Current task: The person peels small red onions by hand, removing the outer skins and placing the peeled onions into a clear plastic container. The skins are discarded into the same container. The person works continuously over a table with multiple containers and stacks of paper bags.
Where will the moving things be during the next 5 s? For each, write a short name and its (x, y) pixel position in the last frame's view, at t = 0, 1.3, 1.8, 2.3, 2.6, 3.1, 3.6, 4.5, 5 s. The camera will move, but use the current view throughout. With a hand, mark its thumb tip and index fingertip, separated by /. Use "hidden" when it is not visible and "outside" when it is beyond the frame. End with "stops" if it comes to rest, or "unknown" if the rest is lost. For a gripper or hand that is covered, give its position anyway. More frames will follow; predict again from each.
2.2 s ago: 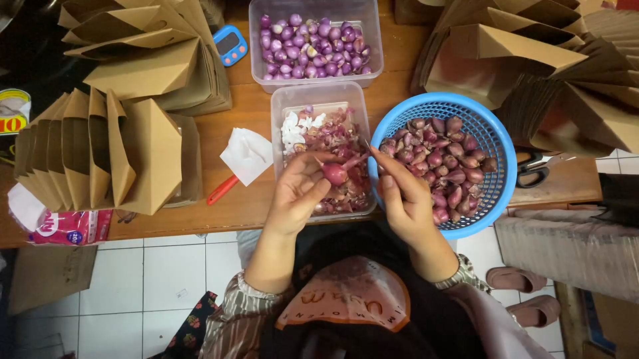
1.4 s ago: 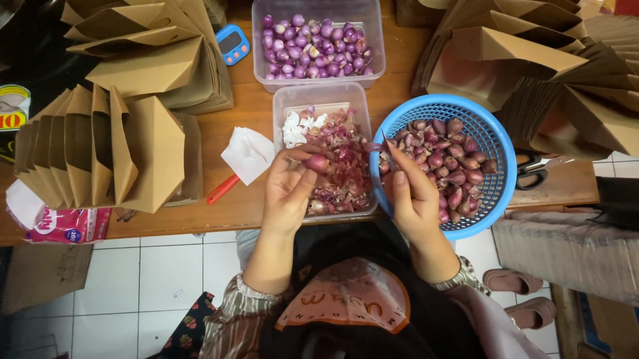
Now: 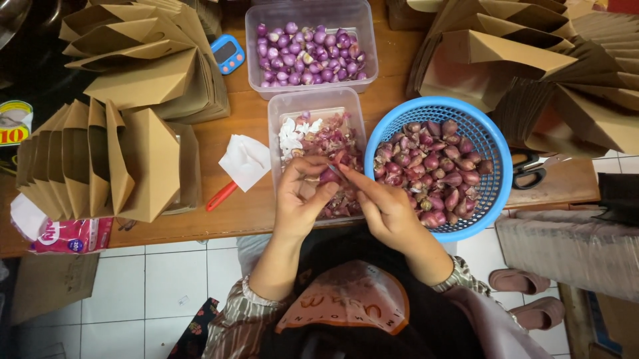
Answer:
small paring knife: (347, 179) (351, 180) (363, 171) (349, 186) (347, 182) (358, 175) (359, 178) (348, 183) (344, 182)
left hand: (330, 183)/(317, 170) (332, 184)/(325, 172) (326, 186)/(320, 169) (334, 187)/(325, 168) stops
right hand: (361, 194)/(344, 172) (369, 192)/(348, 176) (377, 182)/(357, 171) (362, 198)/(346, 171) (362, 191)/(341, 171) (371, 187)/(352, 167) (371, 184)/(357, 174) (368, 198)/(347, 177) (363, 198)/(346, 178)

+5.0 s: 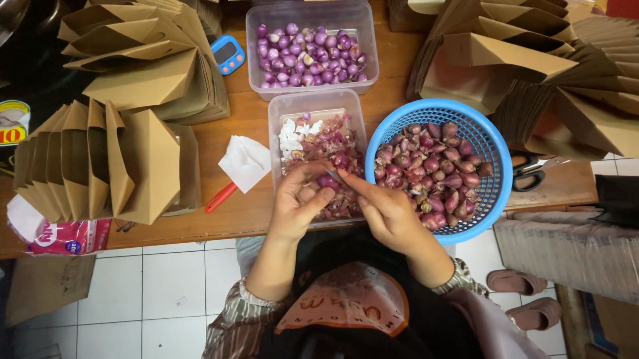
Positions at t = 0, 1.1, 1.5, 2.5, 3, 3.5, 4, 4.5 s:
small red onion: (327, 182) (332, 181) (326, 181) (313, 180) (322, 175) (332, 186) (326, 186) (338, 192)
small paring knife: (343, 183) (354, 181) (362, 176) (355, 185) (359, 181) (353, 187) (347, 187) (361, 186)
left hand: (333, 190)/(327, 167) (334, 190)/(331, 170) (329, 185)/(331, 172) (301, 167)/(313, 165) (327, 183)/(313, 164) (338, 201)/(323, 176) (337, 193)/(321, 184) (345, 196)/(333, 192)
right hand: (363, 199)/(346, 179) (371, 192)/(351, 176) (374, 188)/(353, 170) (366, 195)/(348, 172) (372, 190)/(355, 177) (365, 198)/(345, 179) (364, 194)/(343, 172) (366, 193)/(350, 176)

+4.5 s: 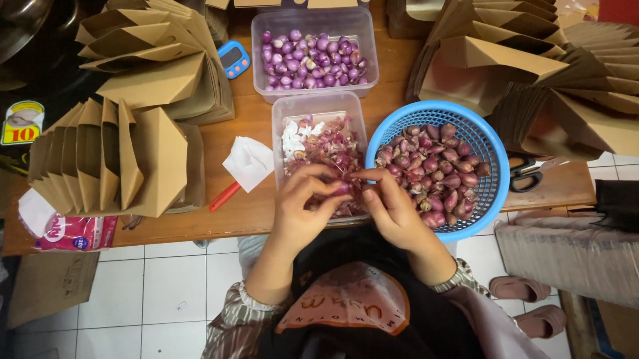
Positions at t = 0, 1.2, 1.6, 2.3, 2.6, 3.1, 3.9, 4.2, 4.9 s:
small red onion: (341, 188) (334, 176) (340, 182) (341, 182) (342, 177) (338, 181) stops
small paring knife: (363, 183) (363, 174) (350, 185) (353, 179) (361, 172) (350, 179) (350, 182) (354, 180) (367, 172)
left hand: (348, 192)/(336, 188) (335, 188)/(325, 165) (346, 194)/(330, 170) (348, 191)/(330, 177) (349, 191)/(331, 174) (345, 191)/(328, 179) (348, 193)/(330, 181) (347, 194)/(329, 181) (343, 200)/(326, 181)
right hand: (368, 190)/(353, 174) (374, 188)/(356, 165) (365, 194)/(344, 172) (372, 192)/(352, 174) (378, 188)/(358, 173) (369, 190)/(346, 168) (367, 193)/(346, 174) (371, 191)/(349, 174) (380, 185)/(361, 168)

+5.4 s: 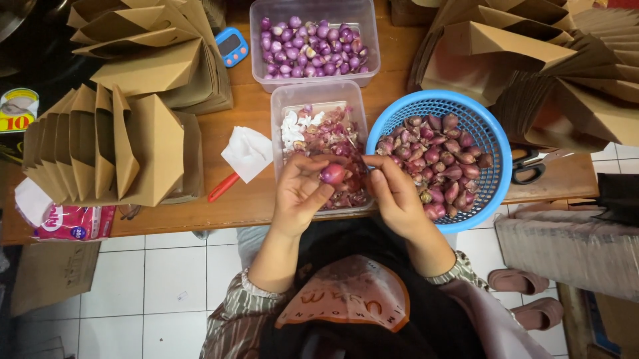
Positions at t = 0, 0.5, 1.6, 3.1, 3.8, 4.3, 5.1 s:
small paring knife: (363, 163) (362, 165) (357, 166) (355, 170) (350, 172) (350, 173) (366, 161)
left hand: (331, 187)/(323, 166) (341, 183)/(332, 163) (346, 184)/(333, 165) (335, 178)/(332, 159) (332, 178)/(326, 160) stops
right hand: (377, 172)/(358, 159) (373, 175)/(355, 163) (372, 182)/(354, 162) (368, 187)/(349, 162) (363, 186)/(344, 161) (366, 189)/(345, 164) (377, 172)/(360, 150)

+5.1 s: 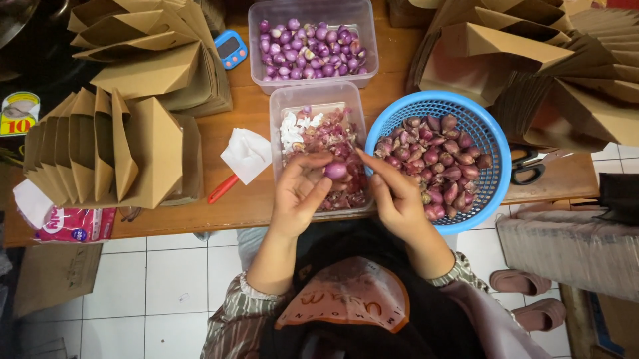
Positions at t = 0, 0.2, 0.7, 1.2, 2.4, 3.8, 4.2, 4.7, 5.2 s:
small paring knife: (364, 163) (364, 154) (364, 168) (349, 172) (350, 172) (350, 176) (349, 178) stops
right hand: (375, 173)/(358, 151) (379, 169)/(360, 147) (368, 179)/(362, 163) (362, 183)/(342, 158) (368, 185)/(345, 164) (364, 187)/(341, 163) stops

